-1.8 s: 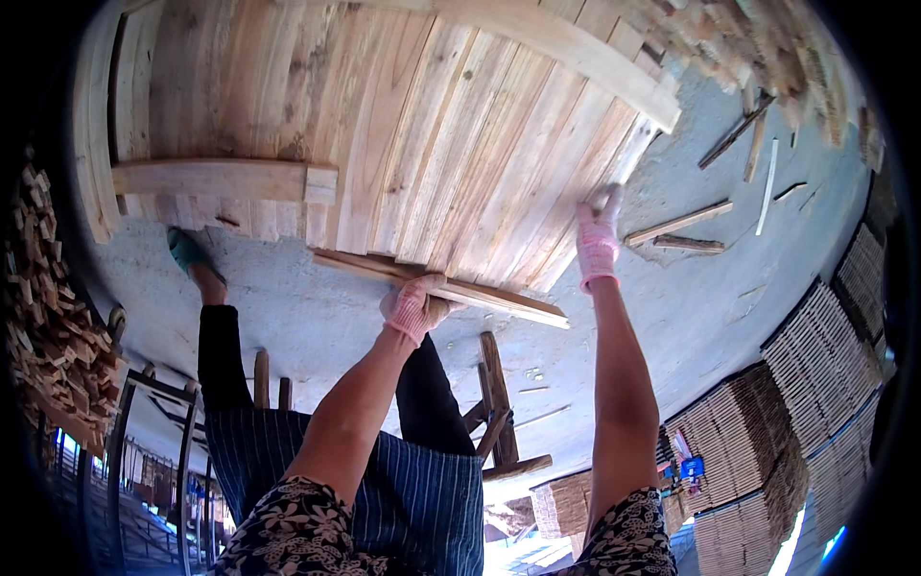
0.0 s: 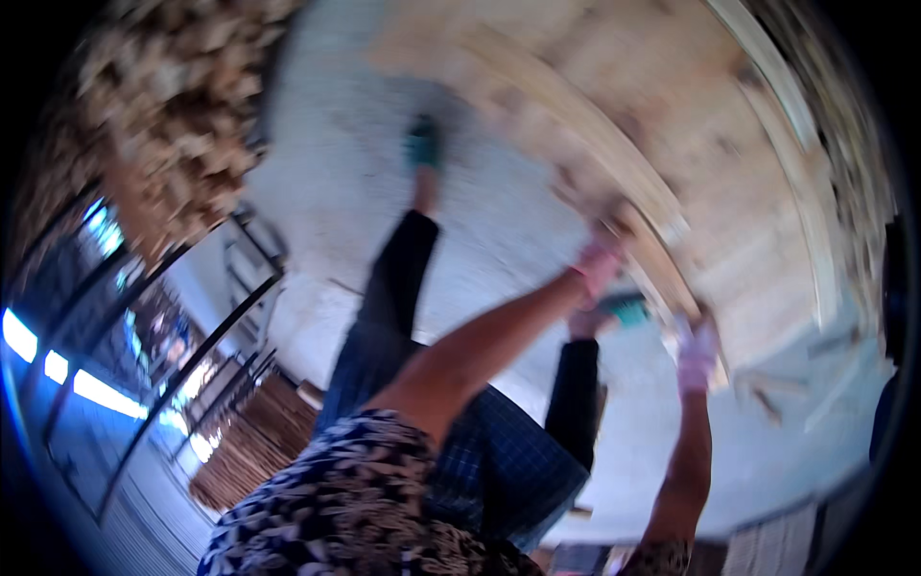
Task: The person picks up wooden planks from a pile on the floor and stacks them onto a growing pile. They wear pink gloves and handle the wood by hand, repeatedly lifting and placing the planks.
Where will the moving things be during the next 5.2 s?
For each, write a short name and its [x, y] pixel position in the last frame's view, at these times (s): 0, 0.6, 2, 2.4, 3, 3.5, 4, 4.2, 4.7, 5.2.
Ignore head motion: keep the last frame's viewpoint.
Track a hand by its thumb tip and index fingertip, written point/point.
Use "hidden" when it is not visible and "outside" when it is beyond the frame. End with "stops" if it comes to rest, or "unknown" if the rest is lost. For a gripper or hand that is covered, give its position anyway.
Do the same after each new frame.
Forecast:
narrow wooden spacer plank: [665, 281] [683, 303] stops
bundle of wooden planks: hidden [137, 193] [152, 167] [135, 189] [166, 177] [149, 194] [158, 177] [153, 189] [172, 190] [136, 242]
left hand: [632, 241]/[628, 242] [239, 273]/[236, 265] [141, 173]/[140, 187] [133, 176]/[144, 186] [161, 191]/[166, 193] [169, 209]/[164, 199] [142, 194]/[165, 193] [151, 217]/[164, 218] [185, 246]/[221, 225] [180, 294]/[202, 278]
right hand: [678, 323]/[691, 308] [434, 254]/[419, 218] [241, 173]/[259, 181] [166, 231]/[192, 203] [140, 184]/[135, 161] [182, 213]/[183, 190] [220, 204]/[230, 195] [247, 253]/[251, 237] [215, 185]/[230, 196] [148, 258]/[200, 254]

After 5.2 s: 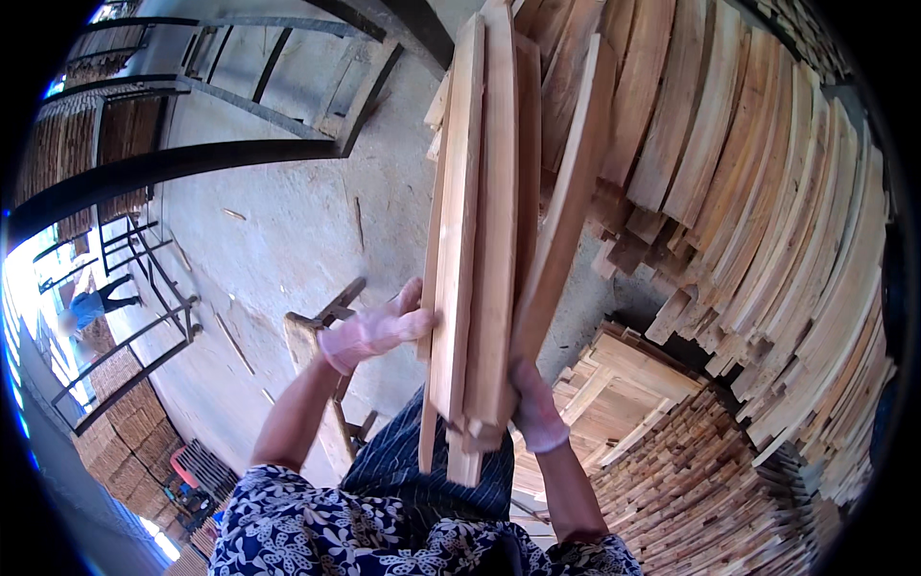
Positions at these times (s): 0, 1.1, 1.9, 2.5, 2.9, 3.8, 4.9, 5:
bundle of wooden planks: [497, 238] [494, 390] [545, 486] [548, 464] [550, 463] hidden hidden hidden
pale flat plank: hidden hidden hidden [559, 465] [578, 445] [624, 403] [626, 410] [626, 410]
left hand: [418, 299]/[417, 267] [421, 386]/[447, 363] [572, 485]/[562, 473] [547, 462]/[549, 450] [555, 441]/[560, 429] [589, 397]/[615, 392] [563, 438]/[580, 423] [570, 426]/[592, 413]
right hand: [520, 359]/[494, 334] [512, 464]/[521, 407] [541, 506]/[538, 487] [512, 472]/[519, 471] [515, 476]/[518, 482] [568, 411]/[579, 423] [528, 448]/[529, 453] [540, 446]/[540, 448]

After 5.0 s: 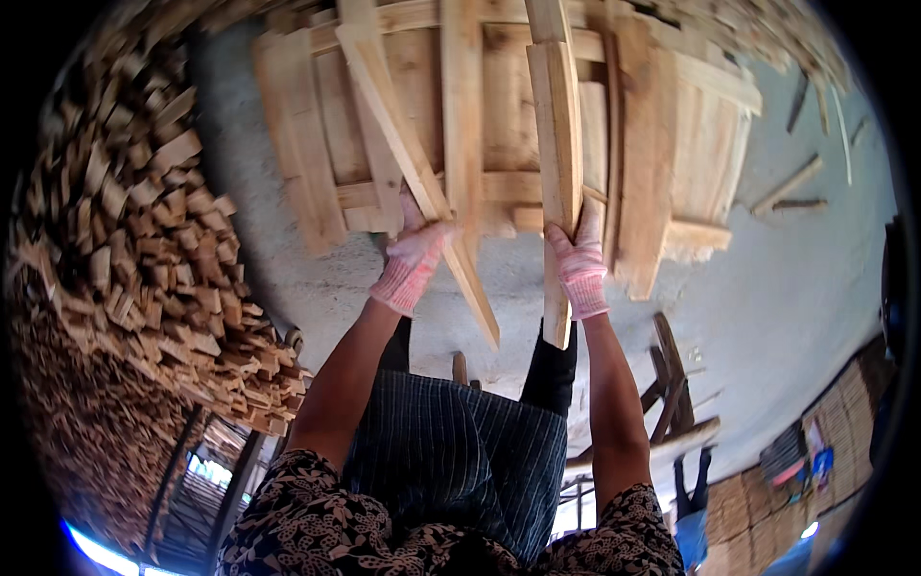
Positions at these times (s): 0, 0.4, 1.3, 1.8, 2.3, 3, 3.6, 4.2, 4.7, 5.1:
pale flat plank: [374, 122] [374, 122] [374, 122] [374, 122] [341, 140] hidden hidden hidden hidden hidden
yellowish wooden plank: [462, 115] [462, 115] [462, 115] [423, 118] [360, 144] [366, 134] stops
tapered wooden plank: [417, 180] [321, 204] [314, 153] [326, 133] [318, 140] hidden hidden hidden hidden hidden
pair of light wooden planks: [558, 173] [521, 130] [538, 133] [456, 116] [382, 144] [390, 130] stops
whitish narrow plank: hidden [578, 171] [578, 171] [578, 171] [578, 171] [587, 199] [594, 179] [623, 179] [449, 117] [469, 115]
brown knotty plank: [648, 158] [648, 158] [648, 158] [648, 158] [648, 158] [630, 165] [705, 179] [708, 173] [528, 103] [521, 103]
left hand: [450, 213]/[417, 176] [341, 184]/[299, 161] [338, 152]/[296, 125] [306, 123]/[280, 118] [283, 123]/[269, 119] [593, 171]/[575, 151] [611, 110]/[573, 84] [642, 169]/[614, 152] [456, 98]/[429, 100] [310, 171]/[291, 163]
right hand: [552, 220]/[580, 194] [513, 177]/[542, 130] [529, 132]/[566, 93] [432, 112]/[493, 74] [362, 135]/[398, 83] [613, 199]/[666, 178] [679, 217]/[710, 202] [685, 200]/[720, 179] [512, 143]/[564, 108] [503, 135]/[563, 110]

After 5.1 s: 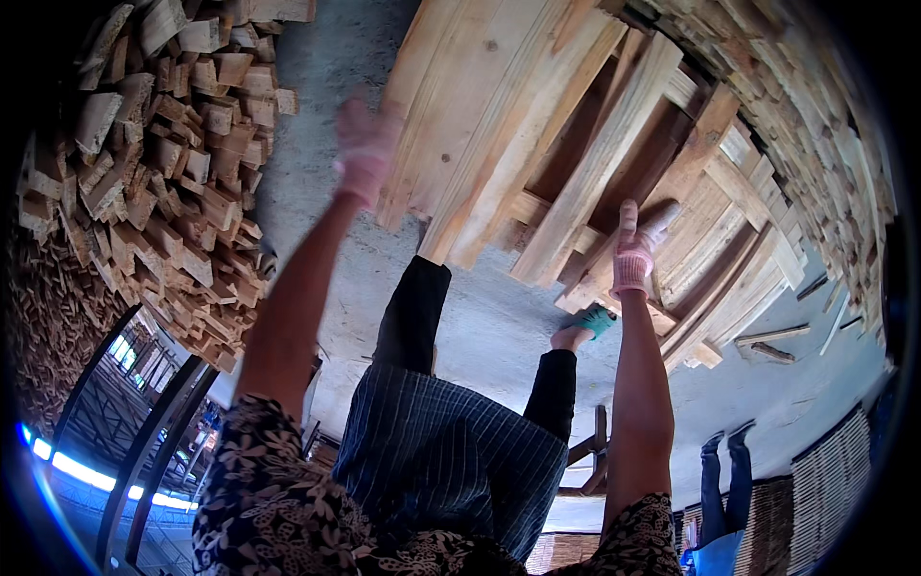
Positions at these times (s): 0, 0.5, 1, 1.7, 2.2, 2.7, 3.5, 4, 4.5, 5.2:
bundle of reddish wooden planks: hidden hidden hidden hidden hidden hidden hidden [158, 288] [162, 290] [195, 326]
whitish narrow plank: [597, 158] [568, 165] [558, 165] [558, 165] [558, 165] [558, 165] hidden hidden hidden hidden
brown knotty plank: [665, 194] [602, 177] [589, 179] [589, 179] [589, 179] [589, 179] hidden hidden hidden hidden
reddish narrow plank: [727, 295] [727, 295] [706, 308] [653, 192] [622, 186] [595, 181] hidden hidden hidden hidden
left hand: [420, 119]/[395, 95] [374, 110]/[374, 104] [352, 105]/[349, 98] [396, 109]/[382, 105] [370, 115]/[377, 116] [375, 119]/[348, 99] [397, 400]/[385, 382] [346, 411]/[342, 397] [170, 300]/[184, 309] [234, 349]/[246, 338]
right hand: [623, 200]/[675, 207] [557, 186]/[607, 173] [701, 294]/[734, 296] [638, 181]/[679, 171] [604, 165]/[654, 154] [651, 266]/[671, 265] [622, 423]/[626, 414] [511, 394]/[519, 366] [191, 285]/[218, 272] [259, 358]/[270, 340]

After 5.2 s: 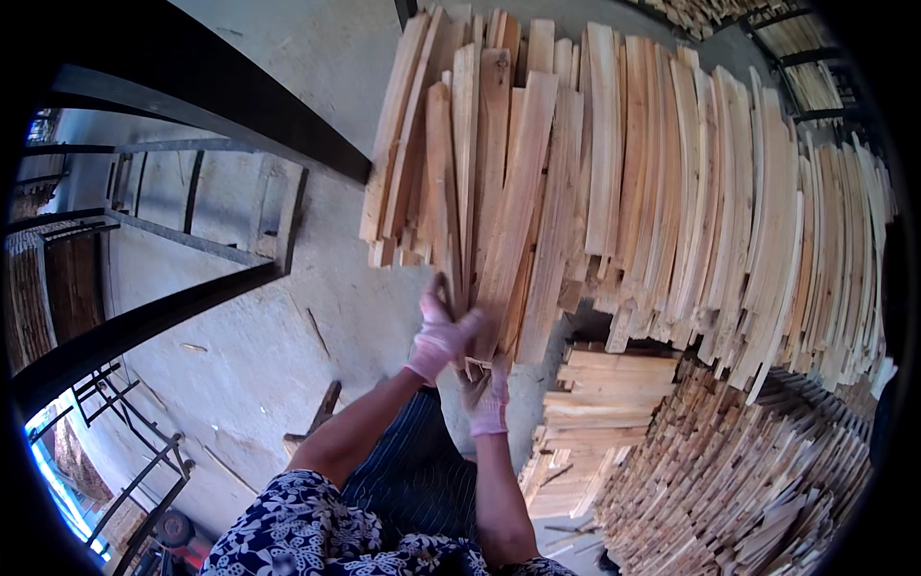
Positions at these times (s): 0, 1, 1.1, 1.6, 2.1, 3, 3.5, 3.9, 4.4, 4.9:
bundle of reddish wooden planks: [497, 230] [482, 392] [463, 384] [542, 488] [571, 510] hidden hidden hidden hidden hidden
greyish wooden plank: hidden hidden hidden hidden hidden [580, 505] [579, 483] [591, 463] stops
left hand: [479, 303]/[440, 272] [406, 382]/[414, 381] [384, 382]/[398, 379] [498, 479]/[494, 469] [568, 495]/[562, 493] [566, 460]/[588, 447] [579, 458]/[587, 456] [575, 452]/[597, 449] [569, 454]/[596, 447] [562, 493]/[568, 475]
right hand: [506, 360]/[500, 346] [523, 417]/[502, 401] [507, 389]/[488, 361] [525, 520]/[531, 492] [563, 512]/[561, 514] [548, 494]/[552, 513] [548, 475]/[554, 486] [583, 457]/[579, 469] [590, 454]/[582, 455] [553, 499]/[555, 513]

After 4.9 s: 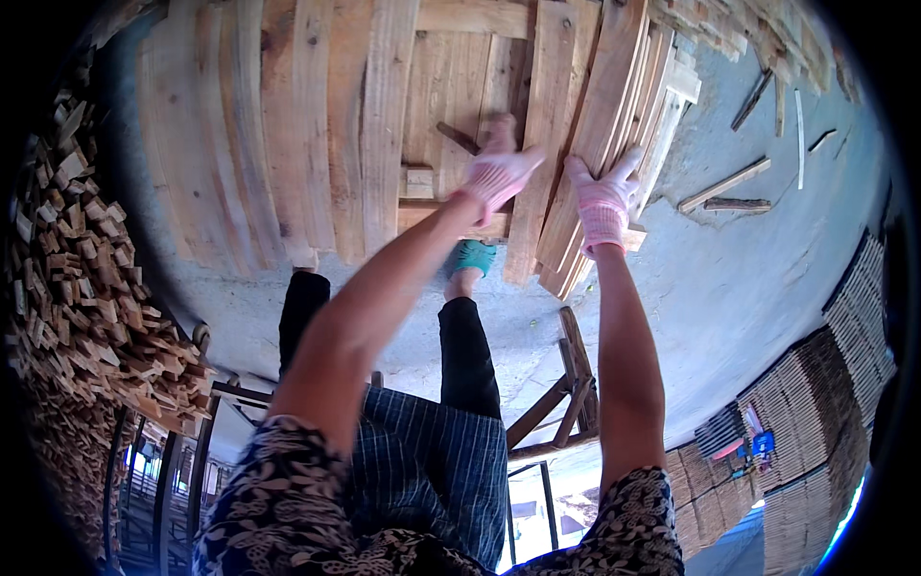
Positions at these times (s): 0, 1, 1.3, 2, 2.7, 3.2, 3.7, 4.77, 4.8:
pair of tan wooden planks: [602, 144] [521, 141] [479, 119] [439, 108] [488, 125] [564, 145] [558, 145] [348, 306] [347, 305]
tan flat plank: [544, 144] [445, 123] [445, 123] [445, 123] [445, 123] [445, 123] [445, 123] hidden hidden
light orange plank: hidden [563, 127] [563, 127] [563, 127] [563, 127] [563, 127] [626, 159] [496, 149] [495, 150]
left hand: [539, 151]/[501, 118] [447, 140]/[433, 111] [335, 143]/[303, 125] [347, 158]/[316, 129] [343, 158]/[309, 123] [450, 178]/[427, 144] [569, 160]/[525, 116] [346, 300]/[348, 294] [345, 299]/[346, 292]
right hand: [571, 164]/[634, 155] [505, 194]/[536, 143] [465, 169]/[487, 144] [411, 144]/[484, 100] [464, 153]/[528, 117] [541, 179]/[592, 157] [590, 172]/[637, 168] [505, 125]/[530, 125] [509, 123]/[529, 125]

